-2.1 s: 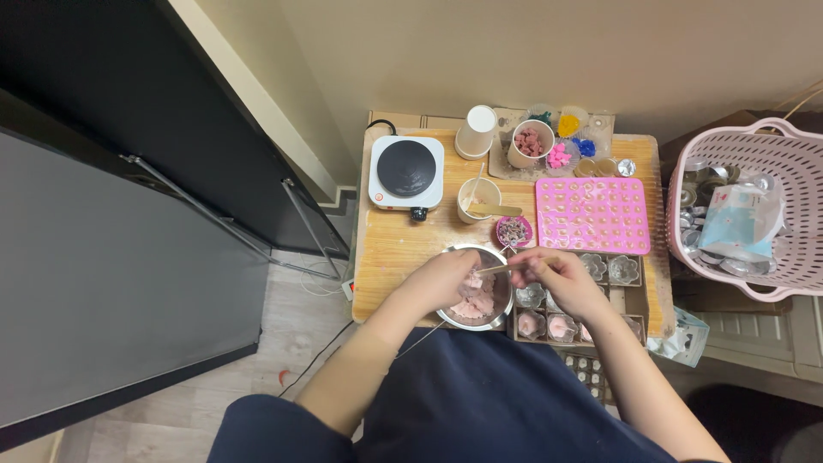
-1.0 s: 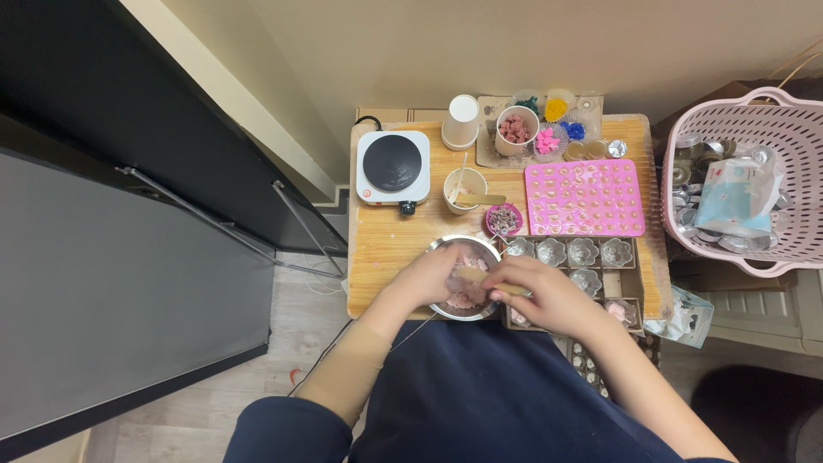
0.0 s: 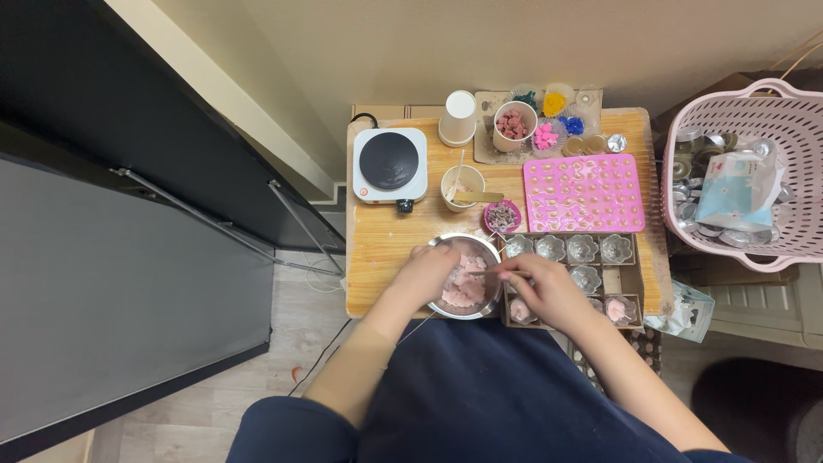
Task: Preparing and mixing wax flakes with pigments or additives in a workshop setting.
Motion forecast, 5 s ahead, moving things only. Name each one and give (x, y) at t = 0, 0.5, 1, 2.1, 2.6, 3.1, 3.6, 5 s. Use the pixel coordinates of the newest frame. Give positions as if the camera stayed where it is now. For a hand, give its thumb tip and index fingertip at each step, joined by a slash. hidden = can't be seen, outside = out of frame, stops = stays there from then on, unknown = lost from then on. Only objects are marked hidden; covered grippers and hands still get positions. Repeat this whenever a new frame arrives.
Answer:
wooden stir stick: (494, 271) (483, 270) (486, 268) (479, 270) (500, 264) (509, 257) (515, 262) (522, 304)
flower-shaped glass cup: (457, 269) (457, 273) (466, 270) (456, 259) (458, 269) (466, 278) (430, 256) (449, 264)
left hand: (441, 281)/(454, 263) (447, 284)/(461, 261) (466, 282)/(468, 258) (474, 281)/(473, 250) (472, 297)/(480, 264) (473, 307)/(489, 272) (439, 278)/(437, 241) (468, 289)/(465, 242)
right hand: (502, 277)/(498, 270) (491, 276)/(487, 269) (494, 258)/(490, 260) (488, 298)/(486, 284) (531, 248)/(502, 259) (558, 226)/(525, 243) (571, 249)/(545, 255) (517, 304)/(507, 288)

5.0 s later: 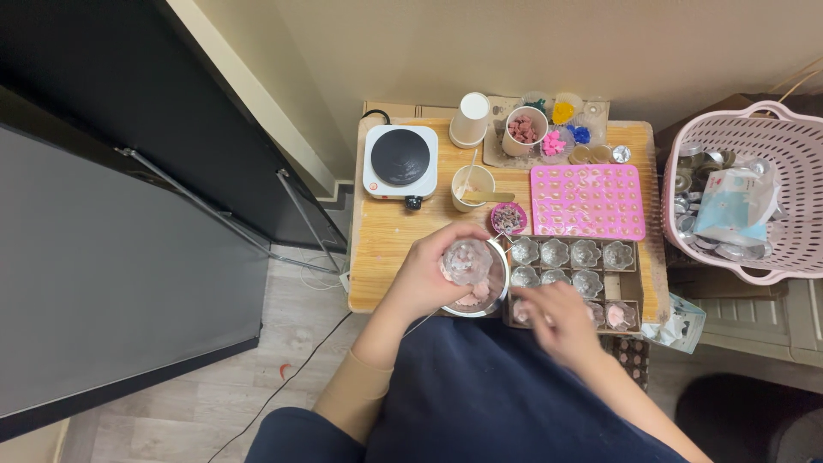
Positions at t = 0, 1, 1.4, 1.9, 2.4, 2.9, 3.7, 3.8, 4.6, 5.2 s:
wooden stir stick: (530, 306) (541, 268) (535, 271) (548, 287) (549, 280) (535, 277) (529, 247) (517, 289) (466, 292) (491, 297)
flower-shaped glass cup: (465, 261) (474, 276) (476, 281) (478, 273) (468, 263) (471, 261) (437, 249) (431, 256) (416, 282) (419, 276)
left hand: (482, 286)/(482, 240) (488, 287)/(486, 255) (490, 294)/(491, 265) (496, 286)/(493, 251) (487, 277)/(479, 241) (499, 279)/(484, 242) (442, 260)/(437, 227) (432, 270)/(427, 236) (427, 291)/(412, 265) (428, 289)/(414, 260)
right hand: (524, 306)/(515, 289) (579, 256)/(551, 259) (581, 247)/(547, 261) (592, 273)/(562, 273) (602, 273)/(565, 270) (575, 266)/(543, 271) (578, 267)/(558, 262) (525, 295)/(510, 280) (492, 322)/(462, 299) (514, 320)/(494, 299)

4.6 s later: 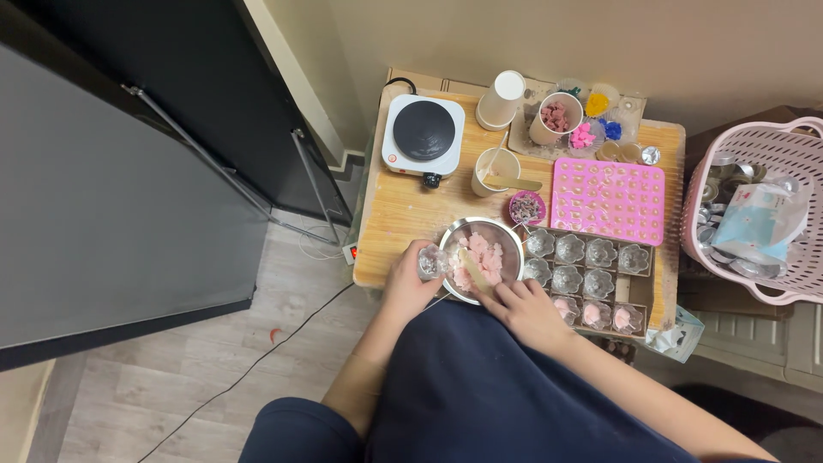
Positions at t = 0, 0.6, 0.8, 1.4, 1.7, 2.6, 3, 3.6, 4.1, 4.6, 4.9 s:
wooden stir stick: (481, 279) (508, 286) (531, 267) (616, 266) (659, 280) (656, 286) (655, 292) (672, 284) (623, 252) (558, 256) (568, 258)
flower-shaped glass cup: (432, 264) (436, 258) (445, 257) (553, 260) (615, 280) (626, 287) hidden hidden hidden hidden hidden
flower-shaped glass cup: (626, 318) (626, 318) (626, 318) (626, 318) (626, 318) (626, 318) (625, 320) (648, 323) (569, 265) (514, 250) (511, 243)
left hand: (443, 274)/(430, 246) (443, 272)/(432, 241) (453, 272)/(440, 239) (562, 282)/(555, 241) (614, 302)/(619, 262) (614, 307)/(625, 267) (603, 329)/(630, 306) (628, 340)/(651, 306) (593, 290)/(580, 255) (532, 265)/(521, 232) (532, 266)/(518, 232)
right hand: (505, 312)/(476, 286) (529, 312)/(511, 288) (556, 278)/(544, 264) (634, 298)/(624, 289) (665, 310)/(657, 301) (665, 316)/(658, 308) (664, 318)/(658, 309) (673, 313)/(663, 304) (650, 276)/(634, 273) (587, 271)/(582, 254) (579, 274)/(570, 252)

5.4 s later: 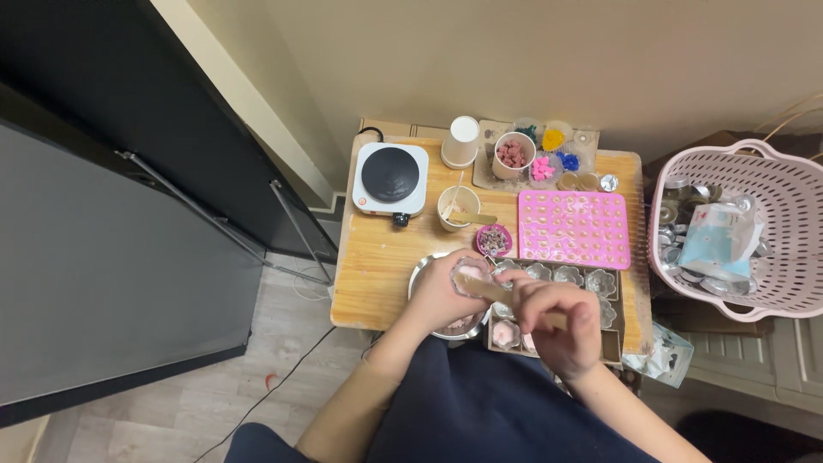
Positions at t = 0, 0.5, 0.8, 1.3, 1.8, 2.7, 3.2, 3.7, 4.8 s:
wooden stir stick: (498, 293) (491, 292) (476, 285) (475, 287) (465, 277) (476, 255) (459, 263) (490, 309) (497, 281)
left hand: (492, 303)/(485, 271) (499, 304)/(485, 274) (496, 308)/(481, 274) (489, 303)/(476, 272) (490, 302)/(473, 278) (487, 302)/(468, 279) (477, 289)/(465, 262) (488, 289)/(472, 261) (488, 293)/(470, 263)
right hand: (577, 304)/(522, 324) (546, 303)/(497, 309) (575, 293)/(540, 320) (535, 312)/(514, 326) (538, 282)/(518, 304) (507, 210)/(497, 258) (564, 220)/(536, 269) (553, 380)/(533, 360) (691, 290)/(593, 313)

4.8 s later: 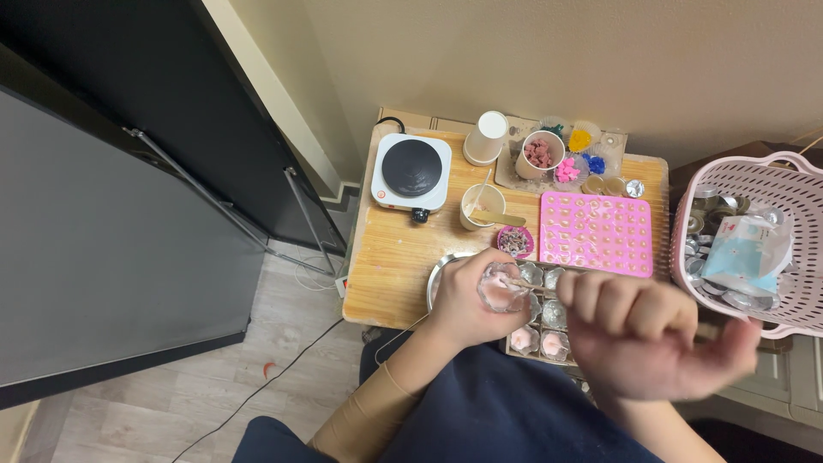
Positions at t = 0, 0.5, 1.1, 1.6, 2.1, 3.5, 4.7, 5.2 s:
wooden stir stick: (547, 292) (551, 301) (568, 325) (556, 330) (549, 295) (511, 256) (527, 295) (524, 287)
flower-shaped glass cup: (503, 288) (506, 289) (511, 285) (514, 289) (506, 294) (477, 279) (474, 280) (475, 286)
left hand: (531, 302)/(514, 271) (531, 308)/(516, 274) (539, 304)/(513, 256) (532, 306)/(522, 264) (521, 299)/(518, 269) (469, 285)/(482, 264) (487, 305)/(489, 275) (487, 313)/(490, 282)
right hand: (770, 315)/(653, 331) (658, 343)/(608, 337) (695, 416)/(603, 368) (670, 425)/(582, 372) (641, 304)/(591, 316) (539, 241)/(516, 253) (531, 300)/(530, 287) (545, 282)/(529, 281)

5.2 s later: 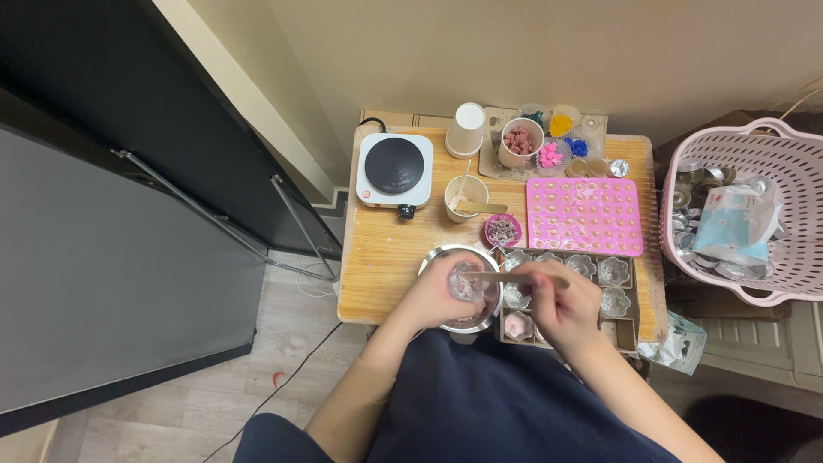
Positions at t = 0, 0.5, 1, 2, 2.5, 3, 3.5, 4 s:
wooden stir stick: (512, 278) (519, 294) (529, 292) (530, 296) (528, 280) (507, 275) (479, 301) (493, 327)
flower-shaped glass cup: (467, 280) (472, 291) (473, 298) (479, 302) (471, 291) (420, 269) (404, 271) (413, 268)
left hand: (480, 307)/(481, 275) (487, 313)/(493, 278) (481, 325)/(494, 291) (489, 316)/(495, 290) (491, 302)/(486, 273) (444, 285)/(432, 256) (432, 288)/(418, 260) (435, 286)/(424, 258)
right hand: (533, 271)/(517, 271) (549, 282)/(533, 280) (563, 282)/(535, 281) (553, 285)/(532, 289) (578, 255)/(545, 265) (532, 276)/(520, 269) (491, 325)/(477, 307) (509, 351)/(490, 332)

